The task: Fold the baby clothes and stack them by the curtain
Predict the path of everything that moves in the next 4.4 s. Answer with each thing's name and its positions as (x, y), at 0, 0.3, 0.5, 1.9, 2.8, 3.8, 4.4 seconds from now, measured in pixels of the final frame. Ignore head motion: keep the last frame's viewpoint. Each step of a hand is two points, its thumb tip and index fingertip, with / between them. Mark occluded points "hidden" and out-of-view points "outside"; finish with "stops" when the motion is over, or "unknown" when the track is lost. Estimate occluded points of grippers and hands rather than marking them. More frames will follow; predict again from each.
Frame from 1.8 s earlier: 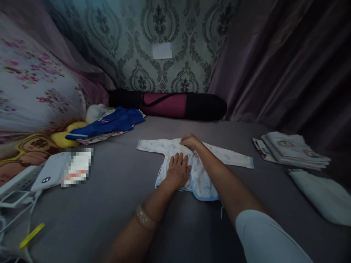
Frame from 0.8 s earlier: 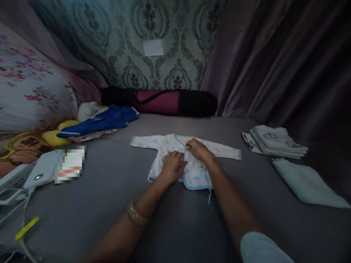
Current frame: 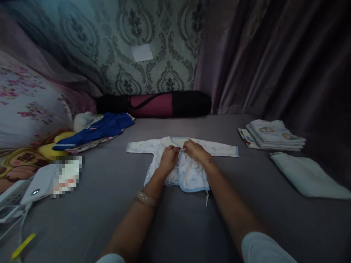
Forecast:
left hand: (177, 152)/(181, 149) (177, 152)/(181, 150) (176, 152)/(180, 148) (179, 160)/(175, 162) (174, 156)/(172, 158) (196, 169)/(193, 157) (189, 161)/(188, 152)
right hand: (187, 149)/(183, 149) (187, 148)/(183, 147) (186, 146)/(182, 144) (187, 184)/(184, 186) (193, 192)/(186, 188) (214, 193)/(206, 184) (197, 166)/(195, 163)

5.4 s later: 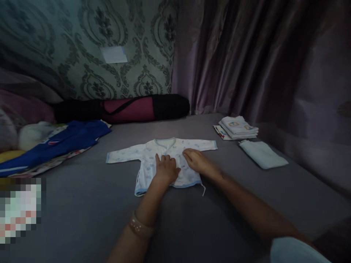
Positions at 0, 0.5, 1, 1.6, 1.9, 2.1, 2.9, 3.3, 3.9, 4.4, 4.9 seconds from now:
left hand: (179, 168)/(174, 162) (177, 167)/(174, 166) (182, 164)/(174, 154) (184, 166)/(174, 154) (177, 158)/(171, 150) (161, 152)/(160, 147) (162, 161)/(160, 165) (163, 168)/(162, 167) (172, 153)/(175, 148) (172, 157)/(178, 151) (159, 178)/(155, 168)
right hand: (185, 156)/(183, 156) (169, 148)/(172, 141) (182, 146)/(187, 141) (199, 143)/(208, 140) (197, 140)/(202, 136) (181, 147)/(185, 139) (169, 153)/(164, 154) (169, 152)/(164, 151) (172, 167)/(172, 155) (177, 210)/(166, 199) (149, 156)/(148, 148)

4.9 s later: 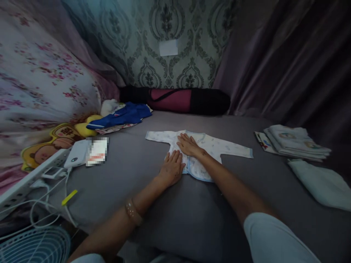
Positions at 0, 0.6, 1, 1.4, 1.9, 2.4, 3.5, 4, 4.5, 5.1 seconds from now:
left hand: (184, 164)/(182, 155) (193, 192)/(186, 171) (173, 160)/(178, 161) (164, 133)/(166, 131) (155, 130)/(152, 133) (153, 131)/(149, 133) (156, 136)/(152, 132) (161, 134)/(158, 129) (190, 142)/(187, 135) (190, 155)/(188, 146)

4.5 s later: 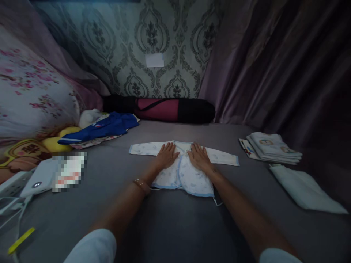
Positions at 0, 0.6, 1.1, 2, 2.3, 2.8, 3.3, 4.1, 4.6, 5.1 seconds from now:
left hand: (178, 153)/(175, 145) (178, 167)/(177, 157) (176, 183)/(175, 169) (195, 155)/(198, 151) (202, 155)/(203, 150) (204, 156)/(203, 149) (207, 158)/(203, 149) (205, 157)/(206, 152) (169, 157)/(168, 148) (160, 158)/(158, 151)
right hand: (190, 152)/(192, 145) (183, 168)/(182, 157) (184, 191)/(181, 175) unknown

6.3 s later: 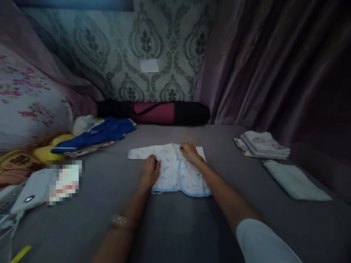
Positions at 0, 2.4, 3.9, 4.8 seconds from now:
right hand: (182, 149)/(180, 150) (161, 156)/(163, 148) (186, 151)/(183, 149) (180, 156)/(180, 149)

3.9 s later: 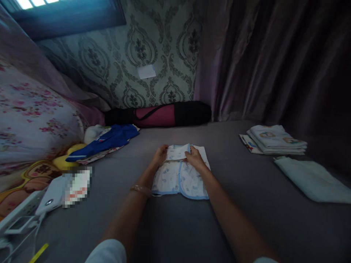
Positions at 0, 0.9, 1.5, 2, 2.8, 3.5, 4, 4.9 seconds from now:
left hand: (166, 151)/(169, 147) (178, 156)/(177, 150) (174, 156)/(169, 150) (169, 160)/(166, 151) (151, 174)/(153, 167) (147, 176)/(151, 172) (152, 181)/(154, 181) (152, 184)/(150, 187)
right hand: (186, 152)/(183, 150) (180, 157)/(181, 150) (190, 153)/(195, 147) (194, 151)/(195, 148) (175, 179)/(173, 170) (154, 192)/(156, 175) (150, 236)/(149, 207) (216, 182)/(215, 187)

